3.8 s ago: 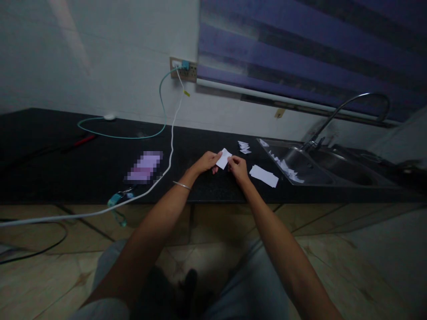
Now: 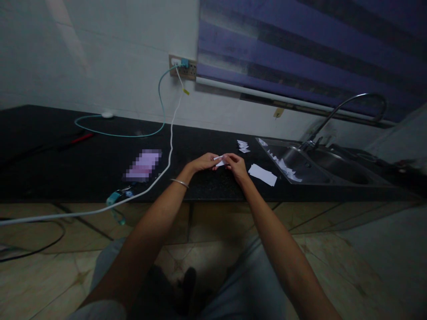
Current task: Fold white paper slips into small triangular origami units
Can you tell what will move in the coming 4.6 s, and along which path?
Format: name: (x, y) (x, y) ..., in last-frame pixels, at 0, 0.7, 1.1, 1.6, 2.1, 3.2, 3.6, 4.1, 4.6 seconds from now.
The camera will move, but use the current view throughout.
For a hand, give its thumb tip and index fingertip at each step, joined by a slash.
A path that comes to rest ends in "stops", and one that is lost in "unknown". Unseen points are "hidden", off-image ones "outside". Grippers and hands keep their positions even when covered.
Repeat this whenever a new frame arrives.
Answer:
left hand: (225, 159)/(218, 167) (224, 160)/(217, 166) (223, 160)/(217, 166) (224, 162)/(219, 167) (223, 159)/(219, 166) (220, 157)/(217, 163) stops
right hand: (224, 156)/(223, 157) (222, 160)/(223, 157) (222, 161)/(223, 157) (223, 159)/(223, 159) (225, 158)/(225, 159) (223, 159)/(224, 156) (215, 166)/(221, 150) (219, 162)/(221, 153) (219, 161)/(219, 157)

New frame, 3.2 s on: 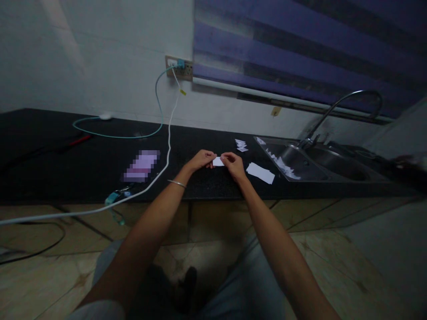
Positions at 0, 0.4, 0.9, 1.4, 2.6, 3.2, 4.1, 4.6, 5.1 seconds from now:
left hand: (218, 156)/(215, 162) (219, 156)/(215, 159) (218, 153)/(216, 158) (217, 152)/(215, 160) (223, 162)/(216, 168) (224, 162)/(219, 167) (223, 163)/(218, 169) (223, 162)/(216, 169) (221, 160)/(217, 167)
right hand: (220, 158)/(221, 155) (213, 165)/(219, 150) (217, 160)/(219, 152) (217, 160)/(216, 156) (223, 154)/(223, 159) (224, 154)/(225, 158) (224, 155)/(225, 159) (223, 155)/(224, 158) (221, 159)/(225, 154)

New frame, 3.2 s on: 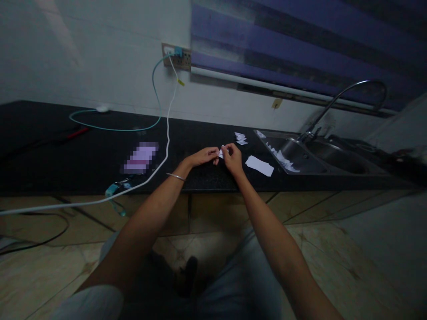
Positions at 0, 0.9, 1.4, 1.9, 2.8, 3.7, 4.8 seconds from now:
left hand: (223, 154)/(218, 160) (222, 155)/(217, 162) (222, 154)/(215, 162) (220, 152)/(216, 160) (218, 143)/(215, 159) (218, 151)/(216, 156) (217, 152)/(216, 157)

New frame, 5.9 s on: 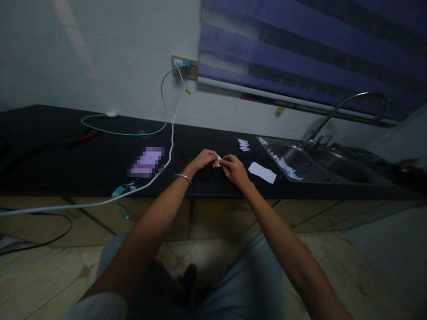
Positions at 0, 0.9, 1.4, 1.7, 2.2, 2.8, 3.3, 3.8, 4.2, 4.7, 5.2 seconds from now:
right hand: (223, 165)/(217, 162) (222, 166)/(216, 162) (222, 166)/(215, 162) (223, 166)/(216, 162) (226, 158)/(224, 163) (225, 162)/(224, 169) (225, 162)/(224, 159) (223, 163)/(222, 159) (222, 165)/(221, 161) (222, 165)/(221, 163) (220, 166)/(224, 164)

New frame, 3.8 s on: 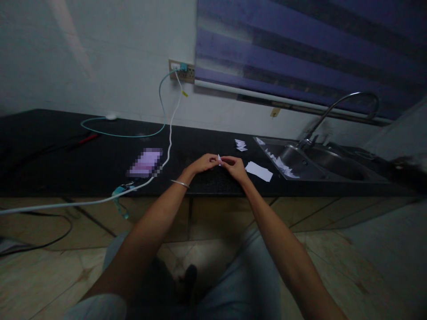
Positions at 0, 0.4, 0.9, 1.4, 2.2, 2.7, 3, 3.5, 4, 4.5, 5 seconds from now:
white paper slip: (220, 160) (217, 164) (218, 165) (218, 166) (219, 163) (220, 162) (220, 161) (221, 154) (220, 148) stops
left hand: (222, 162)/(218, 166) (221, 157)/(215, 166) (220, 158)/(215, 167) (222, 158)/(216, 167) (222, 158)/(220, 163) (222, 157)/(218, 163) (222, 158)/(216, 164) (223, 152)/(216, 160) (221, 149)/(221, 154) (220, 148)/(221, 154) (221, 150)/(219, 161)
right hand: (220, 163)/(219, 159) (219, 164)/(218, 160) (219, 165)/(219, 163) (218, 165)/(221, 164) (219, 163)/(221, 163) (221, 162)/(224, 161) (222, 161)/(224, 160) (219, 149)/(220, 147) (224, 145)/(224, 144) (222, 149)/(221, 147) (222, 150)/(222, 147)

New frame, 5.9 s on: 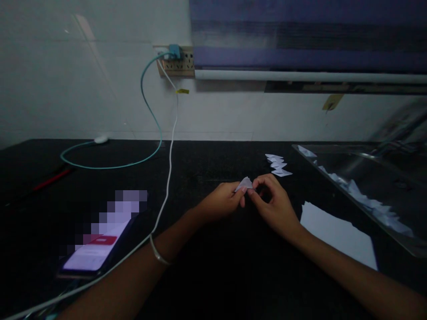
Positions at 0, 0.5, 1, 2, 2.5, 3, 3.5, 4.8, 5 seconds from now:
left hand: (248, 188)/(243, 204) (247, 190)/(243, 201) (248, 194)/(241, 204) (247, 192)/(244, 202) (248, 183)/(251, 193) (247, 178)/(249, 190) (244, 180)/(245, 195) (239, 176)/(236, 190) (249, 186)/(243, 192)
right hand: (251, 190)/(251, 188) (250, 188)/(252, 191) (251, 191)/(253, 192) (251, 190)/(251, 192) (253, 189)/(246, 183) (253, 194)/(240, 184) (253, 181)/(250, 189) (241, 197)/(240, 202) (243, 197)/(244, 205)

